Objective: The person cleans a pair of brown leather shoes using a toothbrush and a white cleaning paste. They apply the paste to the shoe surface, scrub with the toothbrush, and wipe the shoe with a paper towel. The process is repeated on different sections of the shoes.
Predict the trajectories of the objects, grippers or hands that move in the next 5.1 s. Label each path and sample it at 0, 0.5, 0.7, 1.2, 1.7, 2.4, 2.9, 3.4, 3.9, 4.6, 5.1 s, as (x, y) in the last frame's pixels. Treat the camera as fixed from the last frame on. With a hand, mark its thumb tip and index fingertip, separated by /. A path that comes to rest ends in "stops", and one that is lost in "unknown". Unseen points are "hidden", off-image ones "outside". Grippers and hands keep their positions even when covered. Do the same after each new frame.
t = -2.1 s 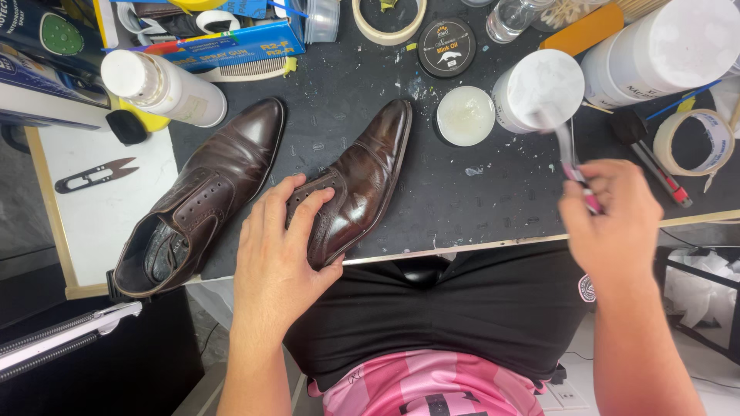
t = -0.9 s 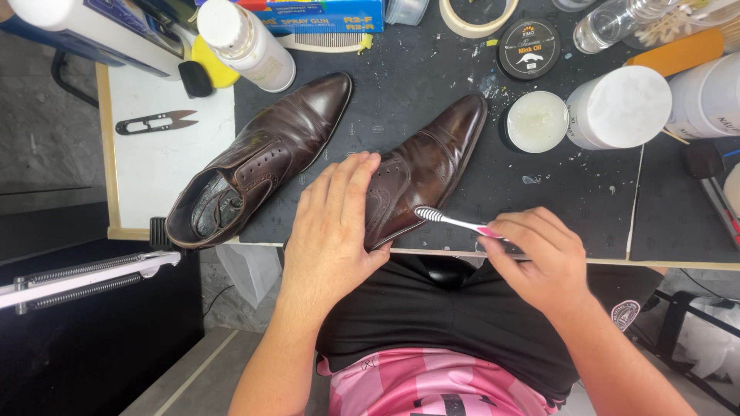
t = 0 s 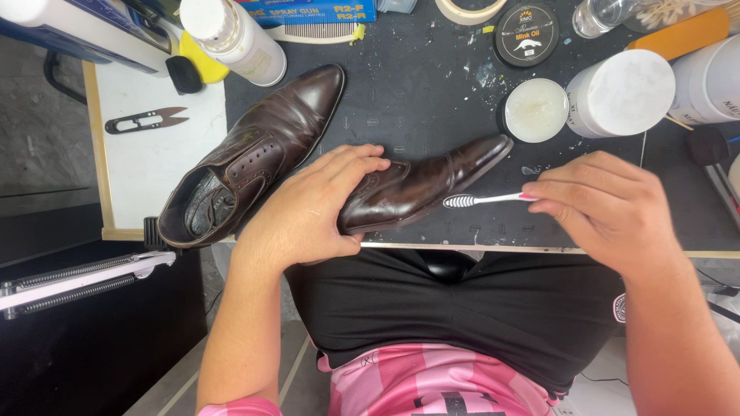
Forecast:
brown leather shoe: (399, 194) (407, 206) (405, 206) (402, 207) (395, 225) (392, 229) (393, 227) (396, 225) (399, 210) (405, 185) (407, 185)
pink and white toothbrush: (509, 198) (467, 217) (513, 202) (475, 223) (430, 224) (380, 205) (372, 200) (408, 205) (641, 182) (643, 205) (643, 205)
left hand: (357, 238)/(387, 162) (372, 236)/(394, 175) (364, 237)/(390, 174) (371, 241)/(364, 154) (371, 253)/(378, 137) (333, 223)/(355, 133) (328, 220)/(352, 136) (342, 224)/(356, 151) (360, 211)/(351, 172) (348, 209)/(344, 197) (351, 206)/(348, 200)
right hand: (534, 204)/(535, 189) (498, 217)/(490, 206) (544, 198)/(533, 185) (531, 215)/(509, 209) (477, 211)/(465, 198) (431, 200)/(415, 189) (420, 197)/(401, 188) (450, 200)/(432, 187) (648, 199)/(652, 182) (459, 216)/(465, 153) (458, 219)/(456, 161)

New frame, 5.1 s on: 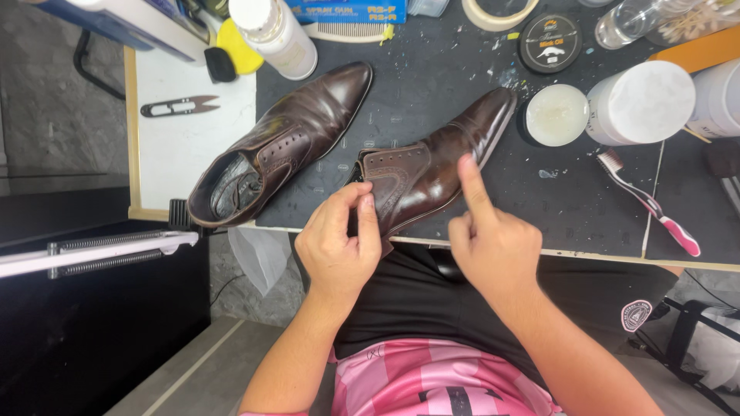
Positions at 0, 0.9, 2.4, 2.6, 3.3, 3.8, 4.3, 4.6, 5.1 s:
brown leather shoe: (422, 177) (417, 169) (409, 176) (420, 178) (420, 184) (415, 189) (404, 187) (404, 178) (426, 191)
pink and white toothbrush: (650, 205) (650, 205) (650, 205) (650, 205) (650, 205) (630, 173) (601, 146) (588, 149) (531, 209)
left hand: (366, 195)/(363, 189) (347, 180)/(345, 162) (388, 226)/(378, 216) (408, 231)/(400, 223) (373, 228)/(367, 217) (339, 222)/(340, 183) (313, 241)/(323, 203) (333, 251)/(319, 201) (378, 256)/(341, 196)
right hand: (467, 215)/(469, 157) (442, 225)/(436, 178) (456, 220)/(449, 174) (450, 222)/(448, 167) (556, 210)/(555, 193) (624, 196)/(634, 184) (601, 168)/(600, 152) (594, 175)/(598, 159) (534, 223)/(539, 206)

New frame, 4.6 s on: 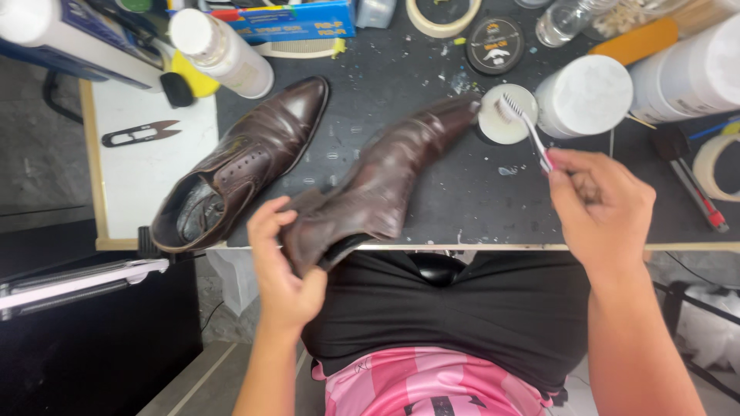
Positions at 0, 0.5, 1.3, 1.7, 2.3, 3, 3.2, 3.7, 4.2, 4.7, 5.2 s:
brown leather shoe: (372, 187) (395, 198) (397, 202) (399, 201) (385, 208) (383, 197) (381, 196) (379, 198) (385, 200) (391, 202) (391, 208)
pink and white toothbrush: (540, 148) (488, 209) (449, 222) (466, 207) (594, 192) (589, 196) stops
left hand: (309, 264)/(289, 216) (354, 265)/(311, 210) (398, 263)/(340, 193) (401, 263)/(344, 193) (346, 236)/(330, 175) (317, 218)/(316, 189) (309, 222)/(307, 197) (314, 229)/(307, 210) (311, 230)/(307, 208) (344, 260)/(315, 220) (348, 269)/(314, 211)
right hand: (553, 171)/(556, 156) (499, 222)/(501, 206) (456, 228)/(465, 232) (478, 225)/(480, 211) (593, 203)/(609, 196) (512, 166)/(516, 113) (509, 170)/(508, 123) (508, 173)/(507, 135) (459, 213)/(446, 169) (444, 223)/(421, 171) (438, 217)/(416, 166)

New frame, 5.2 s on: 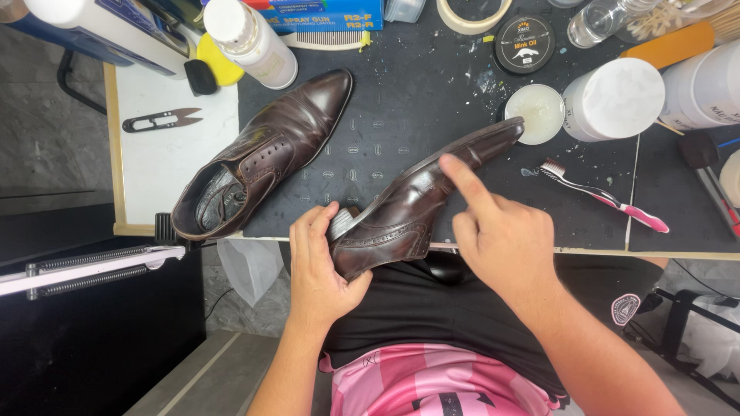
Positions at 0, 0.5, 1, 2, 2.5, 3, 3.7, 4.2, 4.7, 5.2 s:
brown leather shoe: (410, 205) (428, 196) (405, 221) (415, 206) (406, 214) (392, 211) (389, 222) (384, 227) (396, 212) (423, 195)
left hand: (364, 264)/(333, 205) (352, 263)/(316, 201) (321, 256)/(324, 203) (300, 209)/(299, 184) (313, 216)/(303, 190) (315, 209)/(310, 185) (285, 241)/(303, 207) (335, 252)/(276, 198) (388, 279)/(314, 256) (384, 261)/(325, 217)
right hand: (458, 216)/(439, 163) (451, 234)/(427, 177) (452, 252)/(446, 204) (415, 280)/(444, 220) (423, 245)/(464, 180) (411, 231)/(434, 163) (411, 195)/(419, 159) (434, 203)/(411, 167) (438, 232)/(420, 177) (434, 233)/(423, 179)

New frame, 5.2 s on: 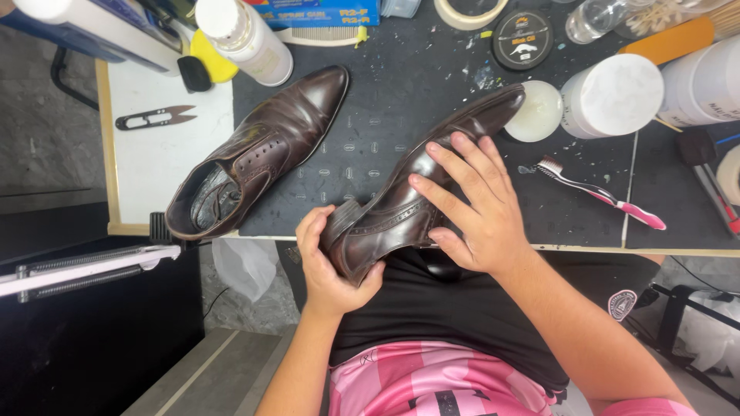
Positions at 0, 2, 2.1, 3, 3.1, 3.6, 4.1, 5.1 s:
brown leather shoe: (410, 196) (497, 137) stops
white paper towel sheet: hidden hidden hidden outside outside outside outside (565, 285)
left hand: (379, 260)/(320, 217) (416, 215)/(421, 167) (564, 222)/(586, 182) outside outside outside unknown

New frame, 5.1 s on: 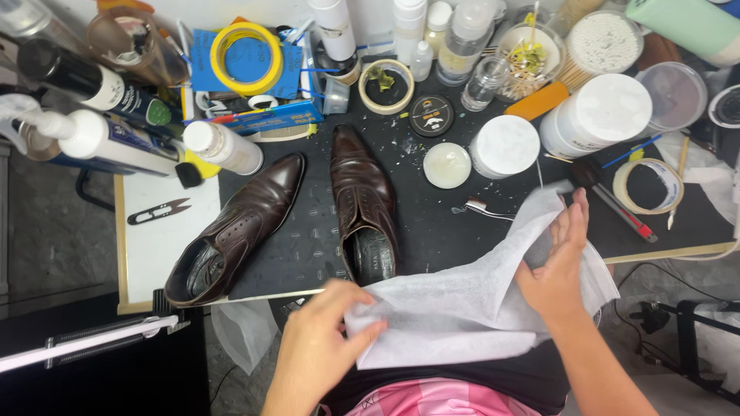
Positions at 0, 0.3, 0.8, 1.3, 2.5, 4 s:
brown leather shoe: (363, 208) (348, 218) (249, 221) (286, 253) (275, 248) (336, 225)
white paper towel sheet: (480, 303) (457, 303) (387, 327) (433, 256) (402, 232) (409, 216)
left hand: (379, 315)/(361, 297) (345, 243)/(314, 220) (237, 250)/(221, 224) (264, 297)/(253, 266) (264, 282)/(251, 262) (350, 247)/(321, 224)
right hand: (514, 254)/(573, 210) (467, 266)/(459, 246) (362, 262)/(344, 245) (324, 224)/(313, 206) (349, 282)/(337, 235) (364, 322)/(387, 264)

